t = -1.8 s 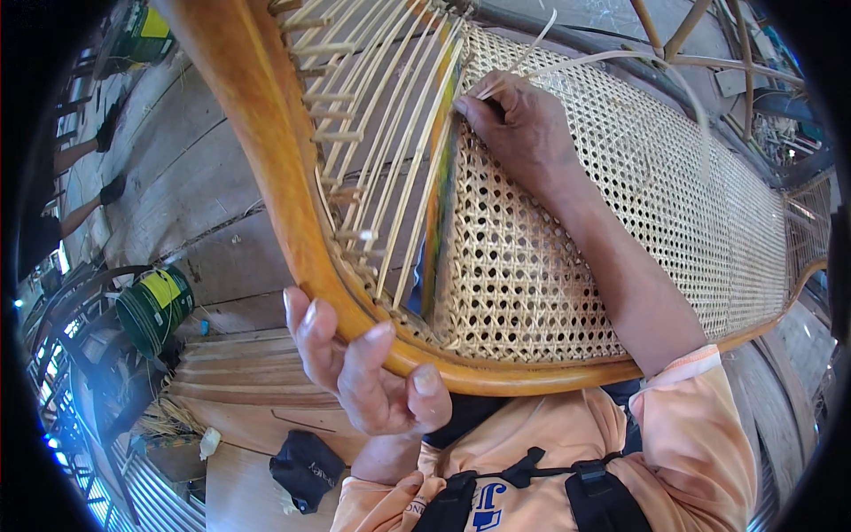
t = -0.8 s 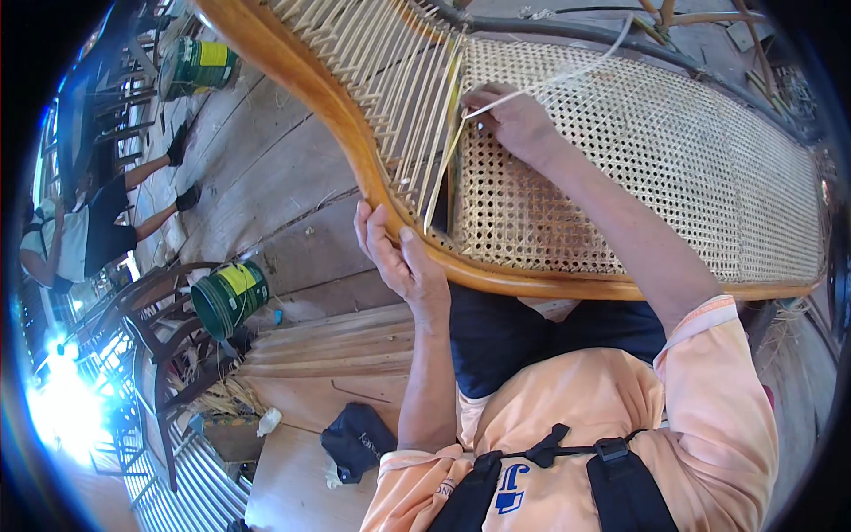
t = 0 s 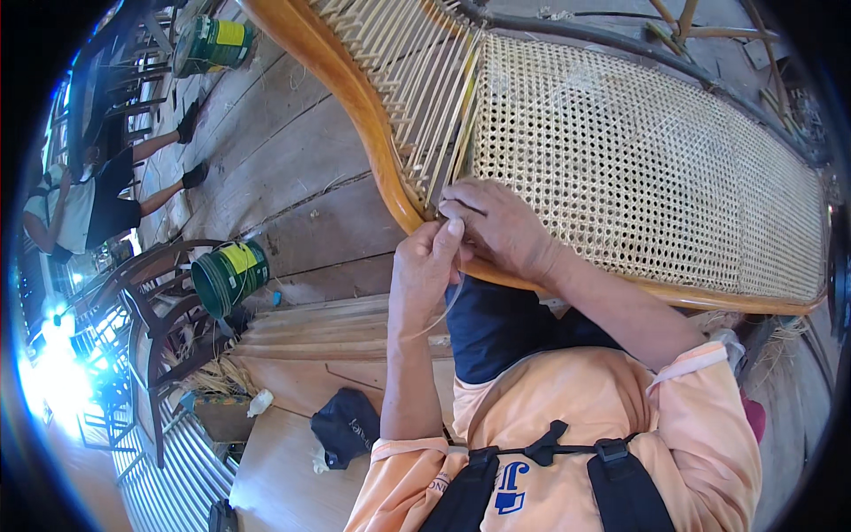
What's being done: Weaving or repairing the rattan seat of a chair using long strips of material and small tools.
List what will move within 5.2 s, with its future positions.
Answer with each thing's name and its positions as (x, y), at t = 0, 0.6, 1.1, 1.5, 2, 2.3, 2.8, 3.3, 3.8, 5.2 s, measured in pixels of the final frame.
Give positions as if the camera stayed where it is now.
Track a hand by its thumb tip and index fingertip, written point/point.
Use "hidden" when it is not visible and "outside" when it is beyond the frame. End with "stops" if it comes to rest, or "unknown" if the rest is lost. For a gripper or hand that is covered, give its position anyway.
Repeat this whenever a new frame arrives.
thin pale rattan strip: (461, 166) (468, 150) (459, 144) (460, 145) (471, 148) (460, 155) (461, 144) (458, 146) (463, 141) (466, 147)
left hand: (454, 223)/(463, 244) (464, 229)/(460, 230) (442, 235)/(448, 237) (443, 244)/(450, 247) (449, 243)/(455, 230) (443, 229)/(454, 241) (432, 233)/(433, 249) (435, 230)/(437, 247) (447, 225)/(449, 236) (435, 226)/(438, 244)
right hand: (464, 239)/(448, 209) (505, 157)/(496, 161) (509, 124)/(484, 101) (502, 131)/(480, 108) (499, 130)/(479, 108) (500, 130)/(480, 108) (650, 158)/(650, 135) (683, 252)/(684, 240) (690, 245)/(690, 235) (491, 171)/(484, 156)

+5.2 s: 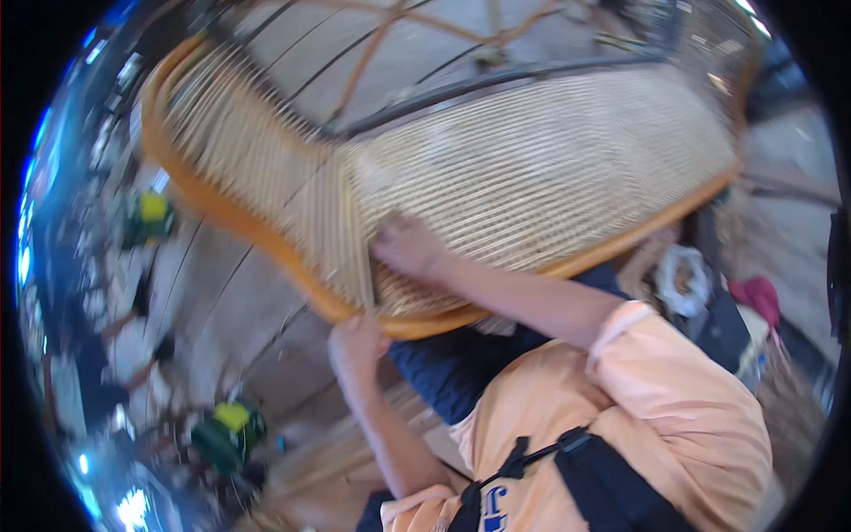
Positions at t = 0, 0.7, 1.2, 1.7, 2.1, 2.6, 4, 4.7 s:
thin pale rattan strip: (362, 246) (357, 242) (362, 239) (353, 239) (309, 188) hidden (353, 197) (358, 256)
left hand: (367, 317)/(377, 330) (354, 324)/(364, 334) (368, 313)/(378, 325) (366, 306)/(381, 320) (322, 203)/(335, 226) (324, 189)/(333, 209) (333, 224)/(341, 251) (363, 332)/(377, 345)
right hand: (390, 255)/(381, 246) (373, 263)/(365, 252) (396, 260)/(380, 247) (382, 215)/(374, 202) (364, 201)/(364, 199) (359, 196)/(360, 194) (365, 205)/(361, 200) (377, 199)/(365, 194)

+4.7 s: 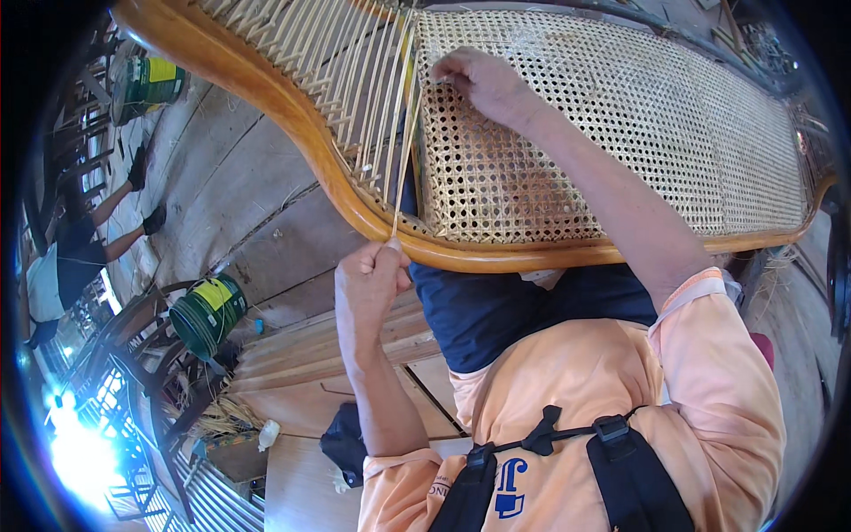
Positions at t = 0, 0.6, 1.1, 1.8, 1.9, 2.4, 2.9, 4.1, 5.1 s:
thin pale rattan strip: (410, 146) (403, 140) (365, 140) (357, 136) (357, 138) (361, 133) (395, 144) (413, 155) (418, 164)
small wooden peg: hidden hidden hidden hidden hidden (710, 300) (716, 253) hidden hidden
left hand: (392, 245)/(405, 265) (395, 247)/(408, 267) (359, 237)/(368, 248) (353, 229)/(365, 247) (354, 230)/(366, 248) (355, 229)/(365, 247) (387, 244)/(400, 263) (396, 261)/(414, 281) (398, 262)/(417, 283)
right hand: (449, 82)/(436, 72) (480, 97)/(458, 70) (741, 291)/(740, 284) (708, 289)/(709, 287) (704, 283)/(705, 282) (710, 301)/(708, 298) (730, 263)/(729, 253) (435, 94)/(437, 91) (436, 86)/(430, 83)

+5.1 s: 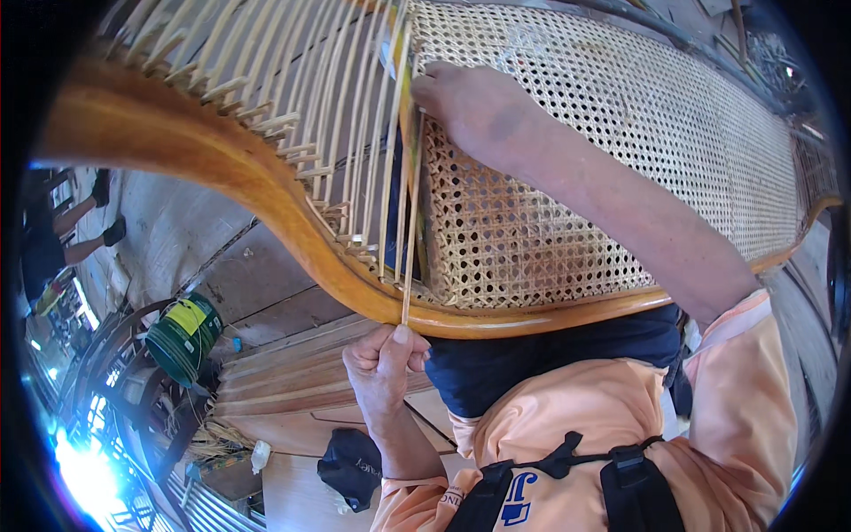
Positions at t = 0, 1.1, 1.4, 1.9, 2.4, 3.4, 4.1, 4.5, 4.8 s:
thin pale rattan strip: (414, 199) (348, 168) (378, 169) (404, 162) (411, 173) (405, 159) (376, 142) (364, 107) (370, 96)
metal cutting pliers: (666, 331) (666, 331) (668, 329) (716, 323) (461, 305) (567, 330) (625, 345) (640, 348) (640, 348)
left hand: (397, 326)/(420, 345) (353, 289)/(365, 305) (380, 294)/(392, 304) (402, 298)/(416, 315) (406, 308)/(423, 328) (393, 333)/(397, 332) (365, 251)/(351, 210) (384, 174)/(375, 110) (375, 147)/(382, 97)
right hand: (438, 101)/(430, 95) (702, 335)/(700, 331) (659, 338)/(677, 323) (689, 336)/(684, 332) (457, 331)/(499, 323) (563, 362)/(579, 330) (630, 358)/(648, 344) (665, 341)/(674, 330) (699, 282)/(697, 274)

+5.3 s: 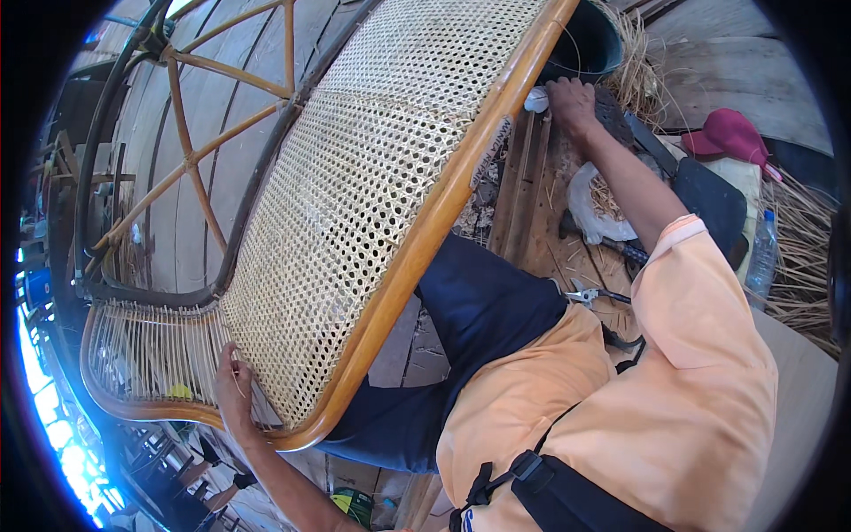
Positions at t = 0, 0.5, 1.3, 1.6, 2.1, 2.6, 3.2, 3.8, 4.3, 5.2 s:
thin pale rattan strip: (229, 339) (210, 320) (180, 284) (187, 285) (190, 281) (191, 278) (192, 276) (189, 286) (194, 311) (208, 357)
small white-tipped glue stick: hidden hidden (640, 82) (270, 164) (173, 288) (177, 280) (177, 284) (170, 271) (296, 154) hidden
left hand: (245, 365)/(232, 347) (200, 349)/(194, 331) (174, 305)/(179, 297) (169, 307)/(177, 297) (169, 313)/(175, 310) (168, 310)/(175, 305) (169, 309)/(176, 305) (170, 316)/(176, 309) (171, 343)/(175, 333) (211, 405)/(220, 401)
right hand: (555, 95)/(551, 92) (576, 108)/(578, 96) (647, 100)/(642, 92) (293, 153)/(293, 152) (180, 280)/(181, 282) (184, 270)/(183, 267) (185, 273)/(181, 270) (180, 265)/(179, 262) (329, 142)/(321, 140) (550, 184)/(550, 186)

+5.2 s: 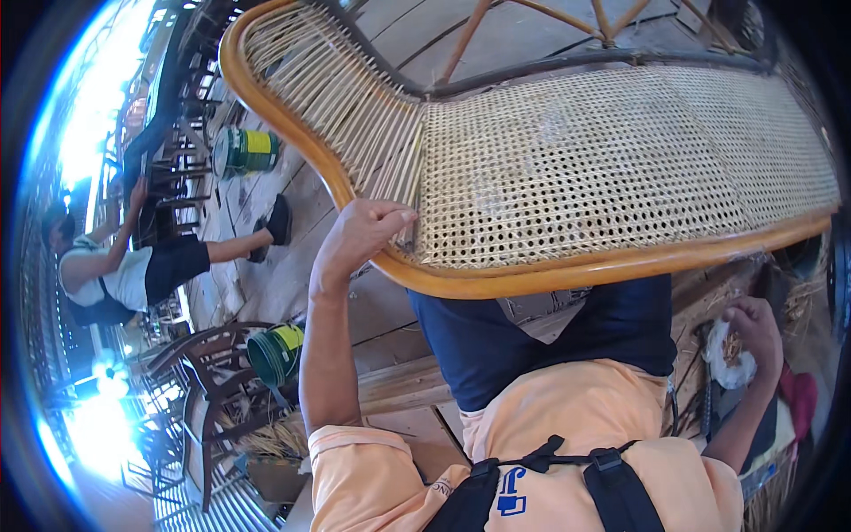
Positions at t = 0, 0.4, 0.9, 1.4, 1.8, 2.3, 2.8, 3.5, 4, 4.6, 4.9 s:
left hand: (403, 218)/(407, 218) (409, 221)/(409, 190) (410, 227)/(402, 186) (356, 273)/(346, 258) (392, 280)/(389, 262) (408, 274)/(402, 262) (393, 275)/(387, 263) (389, 270)/(351, 257) (404, 257)/(379, 248) (394, 258)/(379, 248) (403, 254)/(381, 246)
right hand: (730, 312)/(727, 312) (454, 197)/(454, 192) (424, 222)/(419, 219) (420, 230)/(413, 230) (421, 233)/(410, 230) (424, 234)/(412, 231) (419, 246)/(408, 242) (411, 249)/(404, 243) (412, 241)/(404, 233) stops

